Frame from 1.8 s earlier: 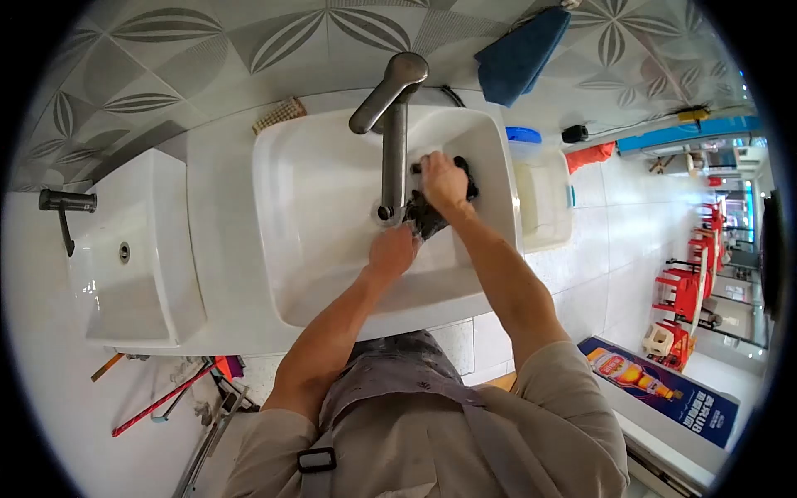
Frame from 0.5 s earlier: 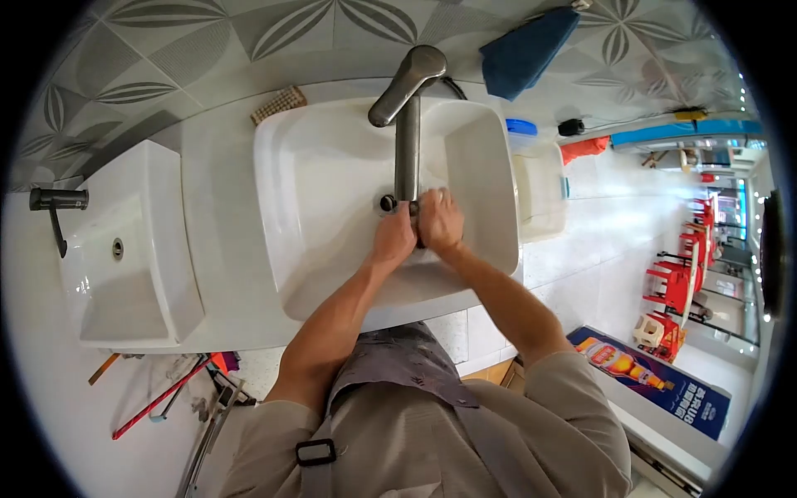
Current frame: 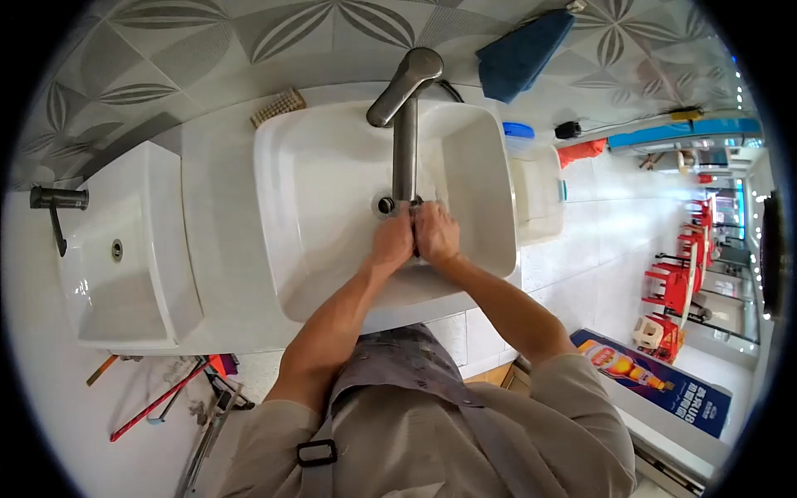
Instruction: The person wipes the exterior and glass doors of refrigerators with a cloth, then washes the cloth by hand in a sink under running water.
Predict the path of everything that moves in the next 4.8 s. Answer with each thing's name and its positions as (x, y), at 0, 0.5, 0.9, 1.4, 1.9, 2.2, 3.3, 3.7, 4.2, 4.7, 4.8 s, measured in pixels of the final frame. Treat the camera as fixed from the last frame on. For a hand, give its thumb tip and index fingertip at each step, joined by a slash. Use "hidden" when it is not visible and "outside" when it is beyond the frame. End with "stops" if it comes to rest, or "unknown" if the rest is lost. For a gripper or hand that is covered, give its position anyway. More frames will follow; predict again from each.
dark wet cloth: (415, 227) (436, 216) (433, 228) (423, 233) (420, 235) (423, 223) (424, 224) (422, 235) (416, 242) (417, 243) (421, 233)
left hand: (414, 223)/(405, 208) (421, 214)/(419, 179) (432, 251)/(416, 221) (415, 232)/(411, 222) (409, 225)/(404, 212) (418, 230)/(406, 216) (416, 227)/(407, 215) stops
right hand: (423, 208)/(429, 206) (449, 221)/(449, 221) (420, 175)/(426, 159) (414, 179)/(418, 173) (418, 198)/(421, 192) (424, 172)/(431, 172) (420, 165)/(426, 162) (414, 181)/(420, 176) (418, 204)/(421, 198) (423, 211)/(426, 202) (423, 186)/(427, 183)

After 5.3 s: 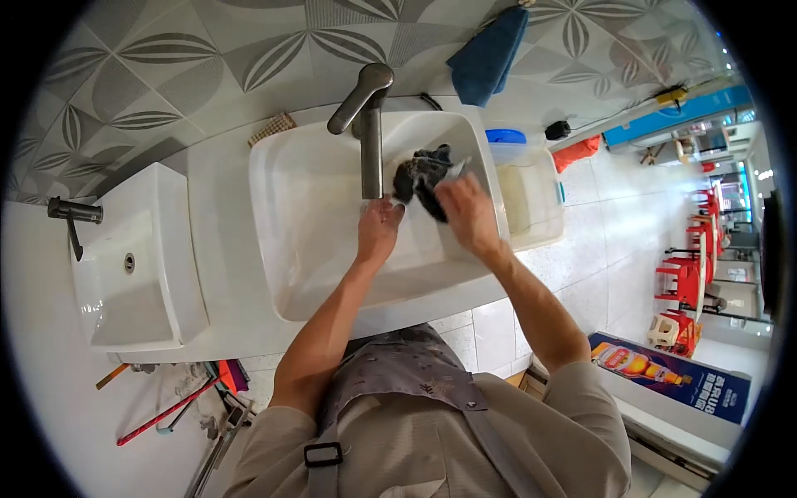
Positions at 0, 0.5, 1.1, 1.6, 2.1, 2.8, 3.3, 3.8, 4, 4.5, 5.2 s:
dark wet cloth: (425, 178) (415, 227) (416, 218) (415, 217) (417, 223) (417, 214) (416, 215) (422, 223) (422, 210) (400, 224) (405, 221)
left hand: (403, 208)/(393, 200) (412, 240)/(401, 220) (400, 231)/(398, 231) (401, 234)/(398, 230) (400, 234)/(399, 230) (401, 232)/(401, 231) (402, 234)/(400, 233) (404, 231)/(396, 227) (397, 232)/(392, 216) (403, 243)/(397, 214) (391, 236)/(390, 227)
right hand: (442, 199)/(442, 192) (404, 184)/(405, 169) (411, 168)/(416, 167) (405, 165)/(408, 161) (401, 173)/(406, 175) (406, 162)/(411, 166) (407, 159)/(413, 161) (407, 177)/(414, 178) (417, 159)/(425, 161) (405, 206)/(412, 194) (404, 194)/(410, 195)

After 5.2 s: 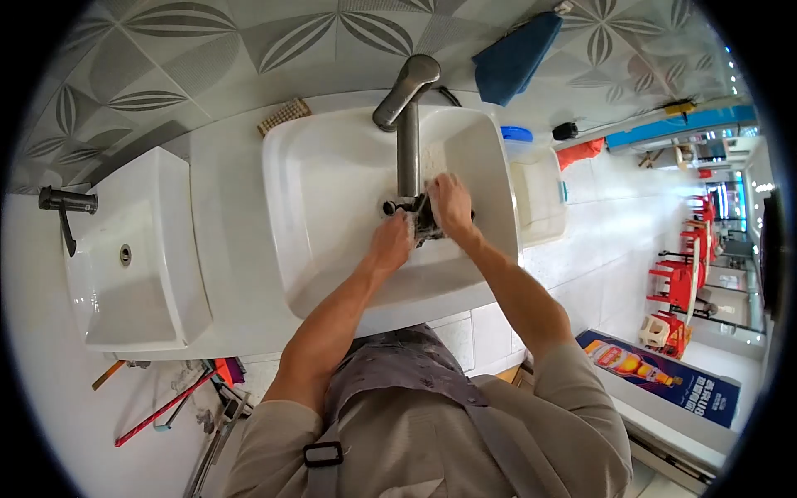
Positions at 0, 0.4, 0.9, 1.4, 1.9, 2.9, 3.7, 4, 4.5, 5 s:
dark wet cloth: (423, 217) (423, 208) (422, 217) (428, 211) (430, 223) (422, 215) (404, 219) (396, 225) stops
left hand: (407, 231)/(406, 222) (413, 228)/(407, 211) (423, 230)/(419, 225) (429, 231)/(415, 211) (424, 225)/(418, 213) (428, 226)/(421, 220) (365, 206)/(360, 195) (346, 214)/(364, 207) (361, 218)/(364, 211) (364, 227)/(355, 206)
right hand: (426, 190)/(432, 192) (419, 168)/(422, 168) (422, 214)/(427, 208) (429, 162)/(436, 157) (421, 184)/(427, 183) (430, 177)/(434, 185) (462, 228)/(466, 226) (451, 169)/(443, 183) (388, 88)/(390, 110) (446, 149)/(436, 158)

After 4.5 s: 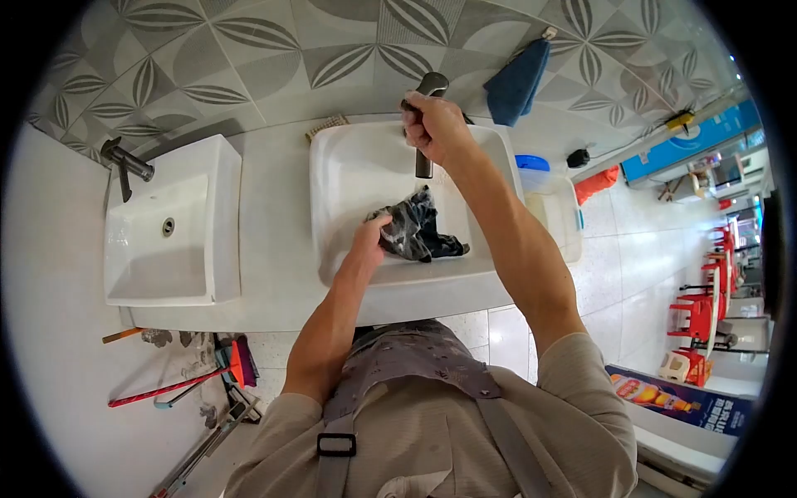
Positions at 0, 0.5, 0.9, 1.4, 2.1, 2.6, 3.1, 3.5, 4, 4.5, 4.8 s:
dark wet cloth: (415, 229) (413, 227) (408, 221) (419, 218) (413, 223) (399, 219) (404, 213) (419, 212) (393, 208) (414, 208) (398, 208)
left hand: (387, 213)/(390, 209) (389, 221)/(383, 205) (393, 207)/(396, 195) (383, 200)/(362, 175) (387, 184)/(391, 194) (385, 185)/(396, 195) (375, 181)/(396, 190) (420, 197)/(422, 187) (382, 186)/(396, 201) (390, 191)/(400, 204) (371, 187)/(393, 197)
right hand: (409, 94)/(409, 108) (454, 145)/(446, 152) (415, 186)/(405, 196) (447, 187)/(453, 184) (423, 183)/(432, 181) (402, 194)/(408, 197) (383, 205)/(386, 202) (433, 183)/(426, 183) (402, 202)/(411, 187) (432, 185)/(439, 183) (385, 213)/(392, 204)

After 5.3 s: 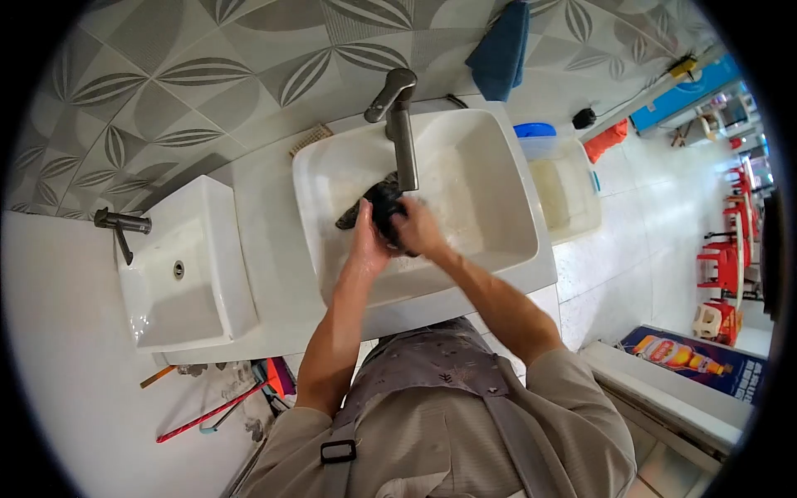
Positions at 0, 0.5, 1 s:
dark wet cloth: (382, 212) (405, 216) (408, 213)
right hand: (397, 216)/(402, 199) (415, 196)/(422, 187) (421, 188)/(428, 181)

